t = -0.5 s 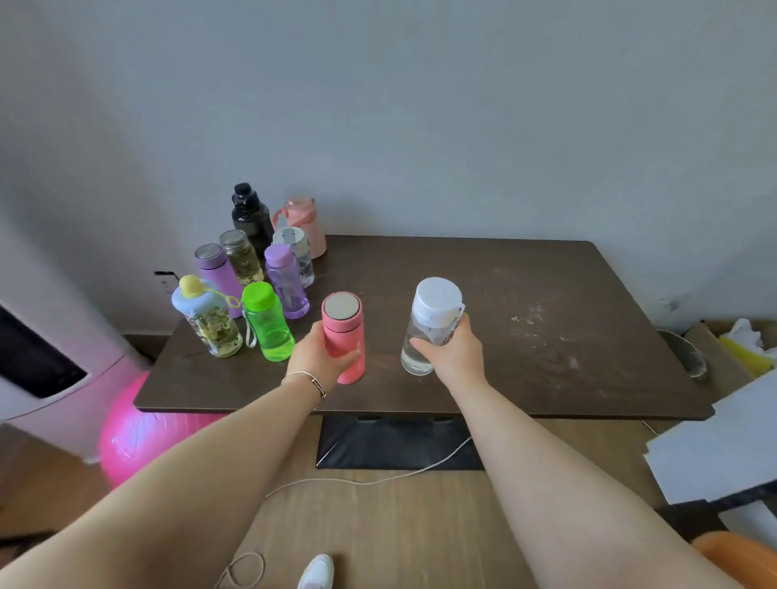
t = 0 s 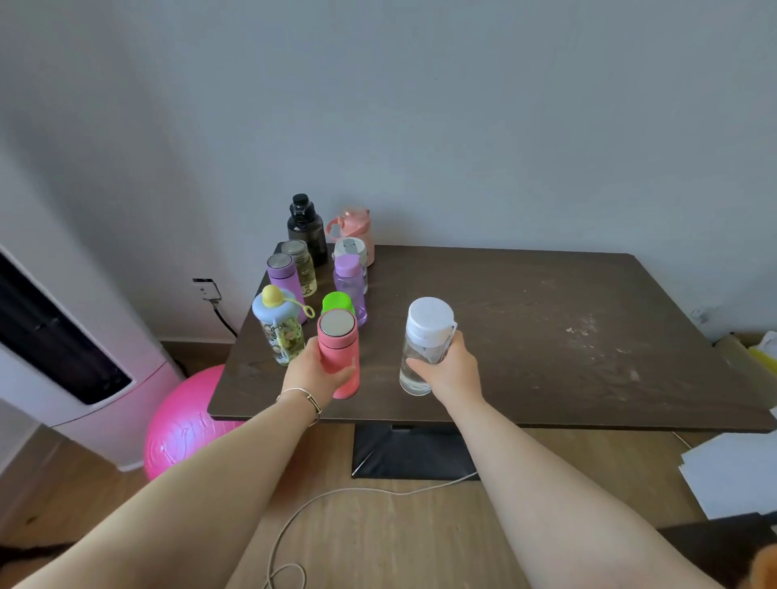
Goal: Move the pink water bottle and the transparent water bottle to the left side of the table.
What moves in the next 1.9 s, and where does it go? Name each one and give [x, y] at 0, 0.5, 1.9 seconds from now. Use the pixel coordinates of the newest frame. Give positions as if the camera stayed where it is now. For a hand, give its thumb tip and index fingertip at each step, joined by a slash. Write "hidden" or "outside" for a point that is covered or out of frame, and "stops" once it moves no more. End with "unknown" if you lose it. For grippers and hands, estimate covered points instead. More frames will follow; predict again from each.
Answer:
pink water bottle with silver top: [340, 352] [272, 356] [268, 366]
transparent water bottle with white lid: [425, 346] [348, 355] [329, 364]
left hand: [353, 368]/[331, 353] [283, 370]/[264, 356] [276, 378]/[257, 358]
right hand: [408, 361]/[440, 333] [329, 369]/[366, 343] [309, 383]/[346, 354]

